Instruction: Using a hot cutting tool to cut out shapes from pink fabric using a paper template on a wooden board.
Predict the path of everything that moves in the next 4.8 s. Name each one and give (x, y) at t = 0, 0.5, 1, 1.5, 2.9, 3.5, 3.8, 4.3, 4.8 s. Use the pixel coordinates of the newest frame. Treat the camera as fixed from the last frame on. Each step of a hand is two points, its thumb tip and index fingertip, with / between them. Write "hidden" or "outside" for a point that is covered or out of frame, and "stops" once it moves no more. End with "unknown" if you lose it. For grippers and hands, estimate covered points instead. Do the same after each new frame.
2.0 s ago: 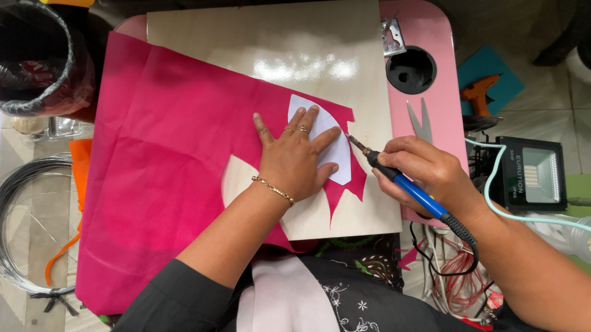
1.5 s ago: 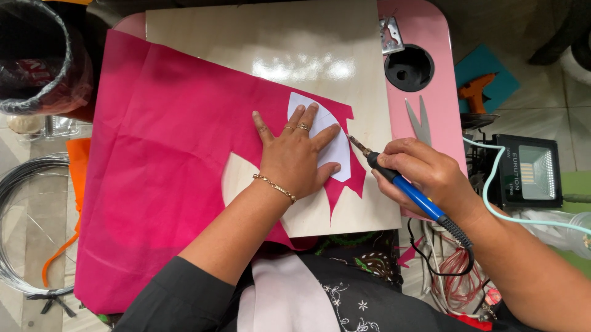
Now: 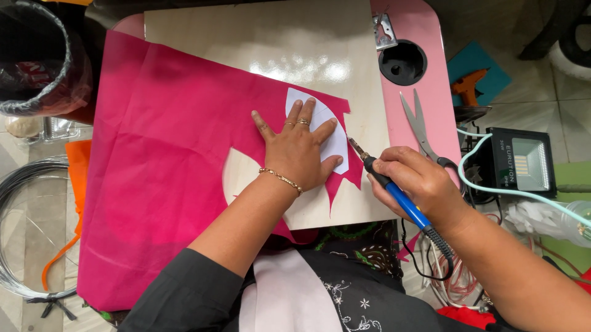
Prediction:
blue soldering iron: (399, 196) (395, 202) (394, 209) (391, 212) (390, 240) (389, 248) (389, 250) (450, 214) (447, 161)
right hand: (371, 173)/(376, 171) (372, 174)/(377, 178) (372, 180)/(376, 182) (370, 186)/(376, 188) (369, 207)/(372, 209) (369, 216)/(371, 216) (369, 220)/(372, 220) (400, 202)/(410, 199) (407, 169)/(406, 166)

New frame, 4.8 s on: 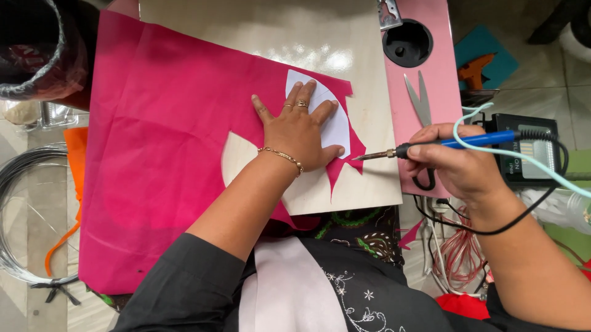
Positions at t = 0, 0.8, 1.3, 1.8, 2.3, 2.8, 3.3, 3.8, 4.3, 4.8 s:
blue soldering iron: (452, 143) (436, 122) (435, 121) (432, 120) (433, 119) (435, 116) (439, 113) (458, 120) (436, 179) (356, 188)
left hand: (341, 149)/(333, 108) (343, 149)/(333, 106) (343, 149)/(333, 106) (344, 148)/(333, 106) (344, 149)/(333, 106) (343, 149)/(334, 106) (343, 148)/(333, 106) (343, 149)/(333, 107) (305, 116)/(323, 110) (302, 118)/(311, 106)
right hand: (411, 152)/(410, 148) (402, 135)/(398, 133) (401, 135)/(398, 135) (398, 136)/(397, 135) (399, 133)/(398, 132) (403, 130)/(400, 130) (406, 127)/(405, 129) (419, 128)/(419, 126) (392, 171)/(403, 165) (328, 160)/(335, 161)

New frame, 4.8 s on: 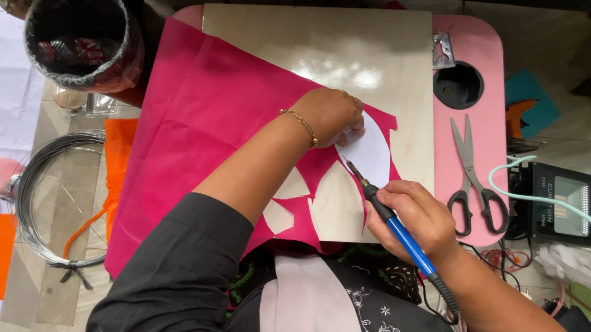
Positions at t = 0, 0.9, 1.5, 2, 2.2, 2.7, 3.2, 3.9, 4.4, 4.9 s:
blue soldering iron: (398, 230) (368, 214) (373, 211) (382, 214) (386, 216) (397, 216) (406, 218) (417, 221) (425, 221) (432, 220)
left hand: (341, 145)/(352, 135) (340, 138)/(352, 133) (338, 139)/(354, 132) (337, 139)/(353, 133) (336, 140)/(352, 131) (339, 147)/(353, 133) (340, 147)/(353, 134) (344, 156)/(353, 137) (342, 156)/(351, 137) (347, 163)/(358, 134)
right hand: (371, 197)/(379, 199) (345, 180)/(353, 181) (352, 180)/(358, 183) (357, 186)/(362, 188) (360, 187)/(364, 188) (364, 190)/(373, 191) (369, 190)/(377, 192) (376, 194)/(384, 196) (382, 201)/(391, 199) (386, 202)/(397, 197)

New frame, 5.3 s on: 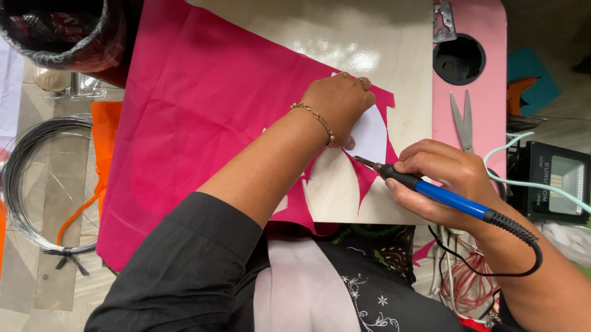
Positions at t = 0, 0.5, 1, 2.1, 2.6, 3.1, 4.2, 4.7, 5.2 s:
blue soldering iron: (440, 195) (445, 196) (451, 198) (460, 202) (465, 205) (469, 206) (475, 210) (480, 213) (524, 195)
left hand: (349, 147)/(359, 112) (348, 148)/(364, 106) (354, 150)/(371, 101) (359, 160)/(375, 98) (359, 159)/(377, 97) (360, 161)/(378, 98) (368, 162)/(383, 99) (367, 161)/(383, 99) (366, 157)/(366, 107)
right hand: (388, 180)/(401, 175) (392, 182)/(405, 178) (393, 183)/(410, 179) (403, 188)/(420, 185) (408, 189)/(424, 187) (412, 193)/(426, 189) (418, 198)/(430, 191) (423, 200)/(436, 193) (463, 160)/(485, 160)

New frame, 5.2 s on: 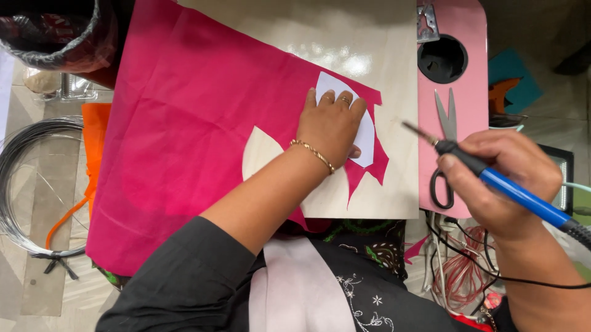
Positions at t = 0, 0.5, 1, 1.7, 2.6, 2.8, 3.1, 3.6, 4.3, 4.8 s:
blue soldering iron: (503, 184) (474, 93) (397, 64) (371, 75) (368, 69) (366, 66) (364, 62) (364, 65) (362, 55) (362, 48)
left hand: (356, 155)/(355, 105) (388, 160)/(355, 115) (401, 175)/(356, 117) (401, 176)/(356, 119) (403, 174)/(355, 116) (404, 172)/(354, 115) (406, 173)/(352, 114) (405, 170)/(358, 118) (406, 165)/(357, 122) (405, 167)/(353, 120)
right hand: (445, 153)/(467, 152) (407, 79)/(427, 65) (348, 89)/(354, 83) (333, 99)/(338, 93) (334, 94)/(338, 88) (333, 92)/(335, 85) (330, 88)/(333, 83) (331, 90)/(335, 86) (326, 83)/(331, 77) (327, 78)/(330, 73)

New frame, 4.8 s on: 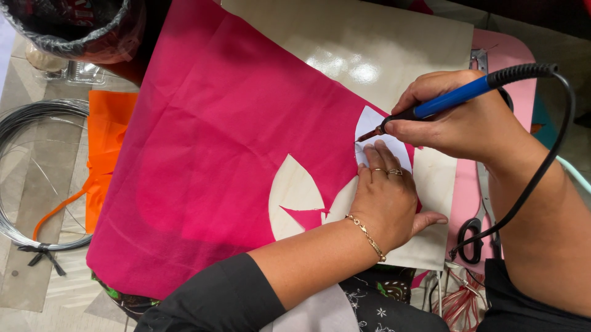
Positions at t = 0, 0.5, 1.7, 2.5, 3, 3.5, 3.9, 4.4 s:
blue soldering iron: (437, 105) (439, 101) (439, 90) (440, 81) (443, 76) (446, 72) (447, 68) (450, 66)
left hand: (443, 219)/(393, 160) (444, 213)/(395, 162) (446, 202)/(385, 144) (446, 200)/(387, 145) (447, 199)/(387, 145) (448, 193)/(389, 150) (446, 194)/(388, 140) (446, 188)/(383, 129)
right hand: (389, 127)/(393, 122) (389, 122)/(393, 119) (392, 112)/(396, 111) (393, 106)/(397, 103) (395, 101)/(400, 99) (398, 97)/(404, 97) (400, 94)/(404, 93) (403, 89)/(408, 92)

